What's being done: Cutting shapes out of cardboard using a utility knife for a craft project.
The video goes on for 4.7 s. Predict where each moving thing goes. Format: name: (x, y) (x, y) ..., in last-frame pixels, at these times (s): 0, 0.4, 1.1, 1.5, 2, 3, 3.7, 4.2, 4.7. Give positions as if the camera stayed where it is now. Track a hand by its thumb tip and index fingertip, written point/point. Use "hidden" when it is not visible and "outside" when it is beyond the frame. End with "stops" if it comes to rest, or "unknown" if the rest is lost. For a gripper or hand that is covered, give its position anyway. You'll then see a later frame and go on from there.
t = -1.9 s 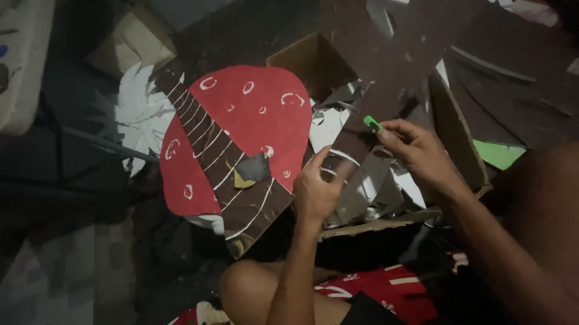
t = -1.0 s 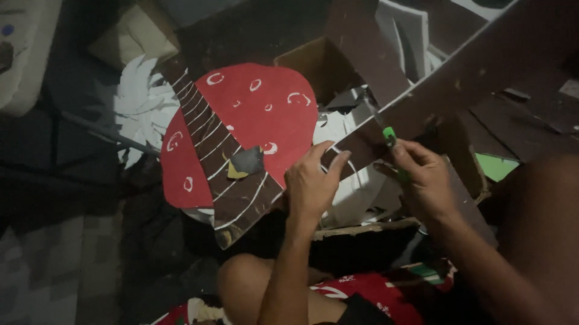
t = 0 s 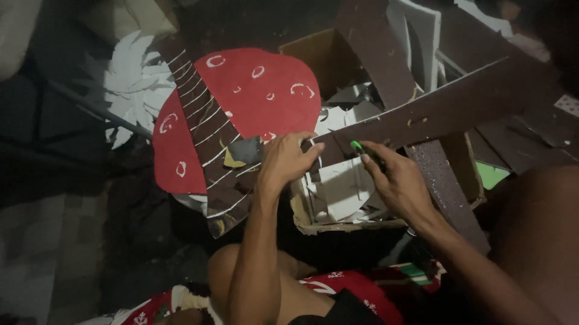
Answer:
green utility knife: (358, 148) (352, 149) (352, 150) (360, 155) (364, 168) (374, 160) (345, 168) (338, 164) (343, 162)
long tapered brown board strip with white grooves: (389, 129) (391, 133) (391, 126) (392, 120) (384, 108) (351, 105) (359, 109) stops
left hand: (318, 147)/(316, 142) (327, 154)/(317, 154) (326, 153)/(316, 156) (329, 150)/(319, 153) (324, 146)/(315, 150) (311, 163)/(303, 159) (318, 164)/(309, 160) stops
right hand: (366, 160)/(361, 147) (362, 160)/(355, 147) (368, 162)/(358, 151) (376, 171)/(364, 156) (376, 186)/(364, 168) (387, 171)/(380, 159) (361, 182)/(350, 166) (358, 176)/(345, 164) (358, 174)/(347, 164)

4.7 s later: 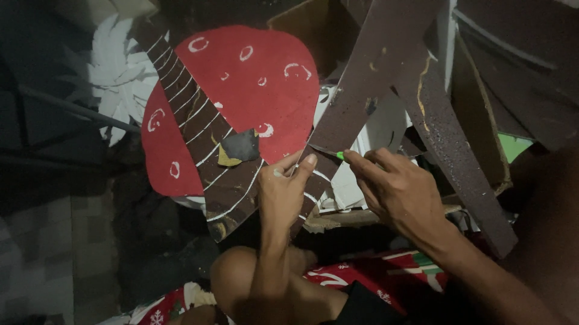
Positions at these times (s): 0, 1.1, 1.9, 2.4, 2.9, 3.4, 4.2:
green utility knife: (342, 156) (361, 176) (376, 157) (359, 137) (367, 155) (367, 156) (373, 167)
long tapered brown board strip with white grooves: (357, 92) (355, 97) (379, 96) (389, 101) (386, 101) (388, 101) (378, 99)
left hand: (312, 159)/(302, 155) (310, 163)/(298, 156) (317, 163)/(305, 155) (324, 165)/(315, 156) (319, 163)/(312, 154) (319, 165)/(312, 156) (313, 163)/(306, 152)
right hand: (360, 169)/(346, 158) (371, 200)/(364, 171) (393, 173)/(384, 156) (368, 153)/(363, 136) (381, 163)/(371, 152) (385, 164)/(372, 155) (392, 177)/(377, 168)

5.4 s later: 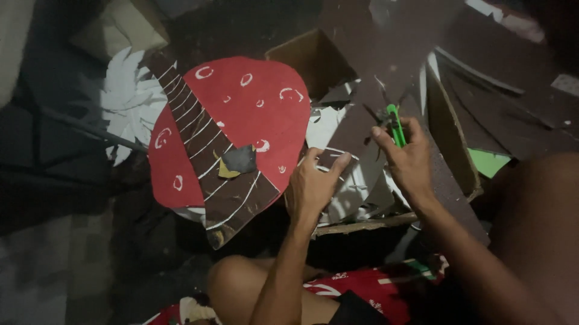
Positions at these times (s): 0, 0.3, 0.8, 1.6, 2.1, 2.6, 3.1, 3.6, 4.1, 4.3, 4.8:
green utility knife: (394, 122) (402, 119) (458, 108) (455, 112) (417, 133) (380, 141) (364, 144) (359, 147) (346, 153) (342, 152) (336, 152)
long tapered brown board strip with white grooves: (383, 104) (397, 98) (440, 86) (426, 92) (380, 115) (340, 133) (350, 142) (350, 141) (345, 141) stops
left hand: (353, 157)/(329, 160) (318, 151)/(327, 161) (318, 167)/(317, 173) (374, 177)/(372, 165) (362, 170)/(349, 182) (289, 141)/(302, 155) (307, 152)/(310, 153) (306, 153)/(310, 153) (301, 152)/(304, 153) (303, 155)/(304, 155) (304, 147)/(308, 155)
right hand: (372, 133)/(384, 128) (374, 133)/(394, 124) (422, 113)/(438, 120) (421, 115)/(434, 128) (390, 132)/(399, 148) (369, 152)/(369, 152) (367, 157)/(359, 148) (366, 160)/(361, 143) (354, 166)/(347, 148) (350, 163)/(342, 146) (345, 164)/(338, 149)

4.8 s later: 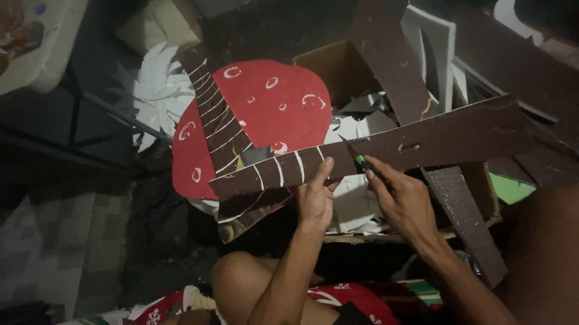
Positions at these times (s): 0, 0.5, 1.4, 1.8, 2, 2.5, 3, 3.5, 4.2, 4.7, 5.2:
green utility knife: (362, 162) (361, 167) (361, 197) (395, 187) (385, 176) (345, 165) (343, 160) (345, 164) (349, 172) (352, 185) (358, 206)
long tapered brown board strip with white grooves: (371, 152) (370, 152) (369, 152) (360, 142) (359, 143) (359, 142) (358, 141) (360, 141) (360, 144) (359, 143) (357, 139)
left hand: (329, 154)/(332, 162) (330, 159)/(328, 159) (327, 165)/(333, 161) (321, 159)/(322, 154) (323, 155)/(322, 154) (320, 160)/(324, 161) (323, 162)/(324, 163) (320, 163)/(322, 165) (325, 155)/(326, 157) (327, 156)/(325, 156) (316, 160)/(327, 158)
right hand: (371, 175)/(364, 159) (371, 183)/(365, 165) (365, 218)/(363, 195) (395, 207)/(393, 185) (381, 188)/(380, 167) (350, 183)/(345, 161) (345, 177)/(347, 158) (344, 176)/(344, 163) (348, 182)/(348, 169) (352, 197)/(353, 183) (355, 225)/(362, 204)

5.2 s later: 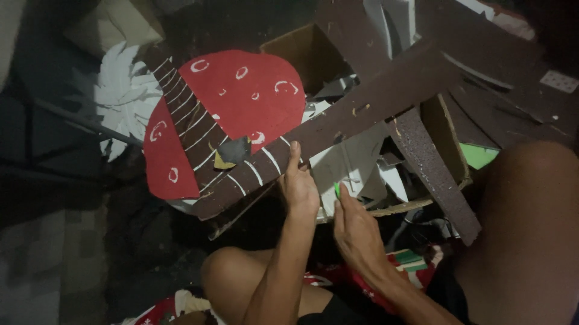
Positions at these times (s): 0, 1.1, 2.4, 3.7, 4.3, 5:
green utility knife: (337, 190) (325, 132) (349, 141) (327, 132) (324, 131) (332, 149)
left hand: (292, 149)/(304, 147) (298, 142)/(297, 144) (291, 142)/(293, 144) (301, 141)/(298, 140) stops
right hand: (336, 208)/(341, 187) (336, 139)/(329, 126) (344, 152)/(343, 148) (335, 138)/(330, 131) (330, 138)/(325, 130) (339, 158)/(336, 149)

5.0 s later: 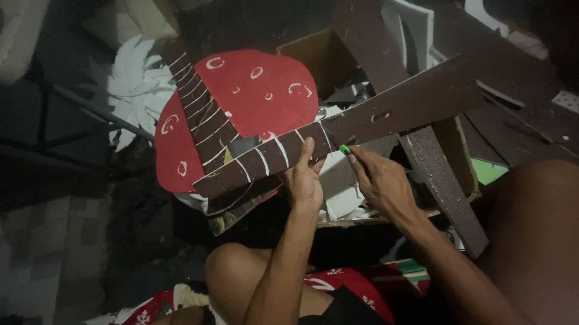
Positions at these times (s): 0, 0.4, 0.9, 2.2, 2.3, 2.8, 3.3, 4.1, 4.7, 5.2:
green utility knife: (345, 150) (350, 163) (401, 137) (427, 140) (420, 142) (393, 148) (374, 88) (351, 134) (347, 138) (350, 148)
long tapered brown board strip with white grooves: (345, 129) (344, 128) (369, 123) (380, 114) (370, 119) (338, 136) (339, 138) (335, 136) (331, 136) (330, 137)
left hand: (312, 139)/(308, 140) (309, 142)/(305, 142) (308, 138)/(308, 138) (396, 183)/(382, 183) (373, 171)/(356, 151) (308, 134)/(314, 138) (316, 141)/(319, 144) (319, 142)/(319, 141) stops
right hand: (351, 159)/(348, 150) (354, 172)/(351, 165) (390, 149)/(385, 133) (415, 133)/(412, 121) (406, 138)/(403, 126) (377, 168)/(377, 145) (371, 99)/(372, 90) (361, 148)/(356, 132) (360, 152)/(352, 138) (357, 165)/(351, 146)

